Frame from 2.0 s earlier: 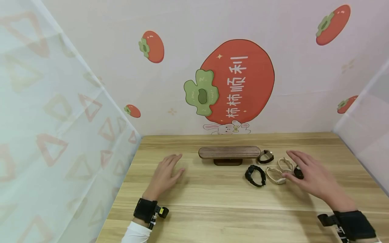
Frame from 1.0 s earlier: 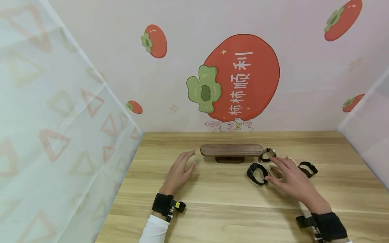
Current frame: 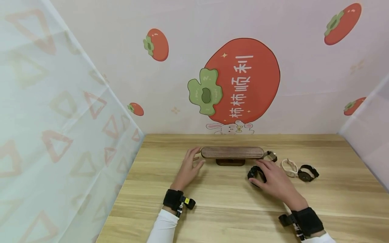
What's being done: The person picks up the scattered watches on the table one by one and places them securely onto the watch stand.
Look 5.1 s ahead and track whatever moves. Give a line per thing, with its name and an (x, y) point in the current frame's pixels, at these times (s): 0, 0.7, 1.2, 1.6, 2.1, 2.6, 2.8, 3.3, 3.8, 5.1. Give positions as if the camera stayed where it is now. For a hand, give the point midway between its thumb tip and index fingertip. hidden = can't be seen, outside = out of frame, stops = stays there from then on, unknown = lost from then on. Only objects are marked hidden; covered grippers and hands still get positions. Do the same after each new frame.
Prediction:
chunky black sports watch: (257, 175) (254, 175) (254, 174) (255, 174) (255, 172) (256, 172) (256, 171) (257, 171) (260, 169) (269, 159)
right hand: (250, 171) (246, 172) (248, 172) (249, 172) (249, 171) (249, 171) (250, 171) (252, 170) (255, 169) (265, 159)

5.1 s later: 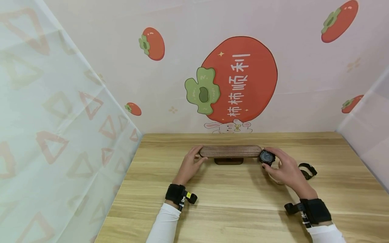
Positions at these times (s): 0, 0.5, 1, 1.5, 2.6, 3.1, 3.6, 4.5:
chunky black sports watch: (267, 158) (266, 154) (263, 153) (259, 152) (256, 152) (252, 153) (251, 153) (246, 152)
right hand: (263, 158) (261, 153) (257, 151) (254, 151) (253, 151) (249, 152) stops

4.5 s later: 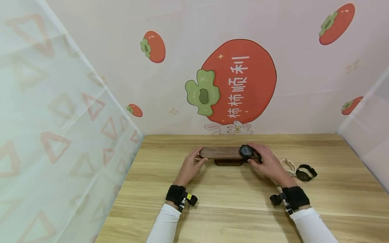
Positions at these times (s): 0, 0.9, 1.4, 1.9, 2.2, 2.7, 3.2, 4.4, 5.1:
chunky black sports watch: (246, 153) (238, 153) stops
left hand: (203, 153) (203, 153) (203, 153) (203, 153) (203, 153) (202, 154) (201, 158) (239, 171) (266, 176)
right hand: (246, 153) (238, 153) (233, 153) (234, 153) (234, 153) (239, 154) (251, 158) (294, 172) (303, 175)

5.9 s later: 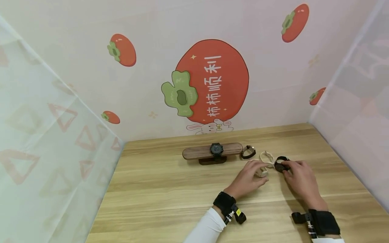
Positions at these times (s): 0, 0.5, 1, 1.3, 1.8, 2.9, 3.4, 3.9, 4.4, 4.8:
black analog watch with glossy round face: (282, 164) (280, 165) (276, 166) (274, 165) (269, 166) (257, 169) (247, 169) (236, 168) (228, 168) (224, 167)
left hand: (267, 173) (267, 173) (266, 172) (265, 169) (264, 168) (254, 169) (244, 168) (233, 168) (225, 168) (221, 167)
right hand: (282, 168) (280, 168) (276, 166) (275, 165) (270, 166) (258, 167) (248, 168) (237, 168) (230, 168) (225, 167)

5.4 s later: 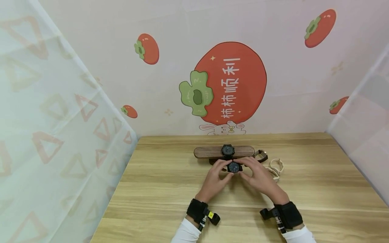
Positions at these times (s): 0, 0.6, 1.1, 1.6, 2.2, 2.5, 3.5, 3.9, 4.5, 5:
left hand: (231, 168) (229, 167) (229, 168) (228, 168) (227, 173) (229, 172) (230, 173) (229, 171) (205, 155) (198, 153)

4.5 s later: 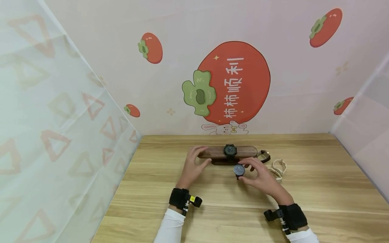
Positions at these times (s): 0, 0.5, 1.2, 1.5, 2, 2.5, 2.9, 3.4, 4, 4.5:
black analog watch with glossy round face: (239, 171) (241, 170) (243, 168) (246, 167) (256, 160) (262, 156) (262, 153) (258, 152) (255, 152) (253, 152)
left hand: (207, 154) (201, 152) stops
right hand: (237, 171) (239, 171) (241, 169) (245, 168) (254, 161) (259, 156) (259, 153) (256, 152) (253, 151) (251, 151)

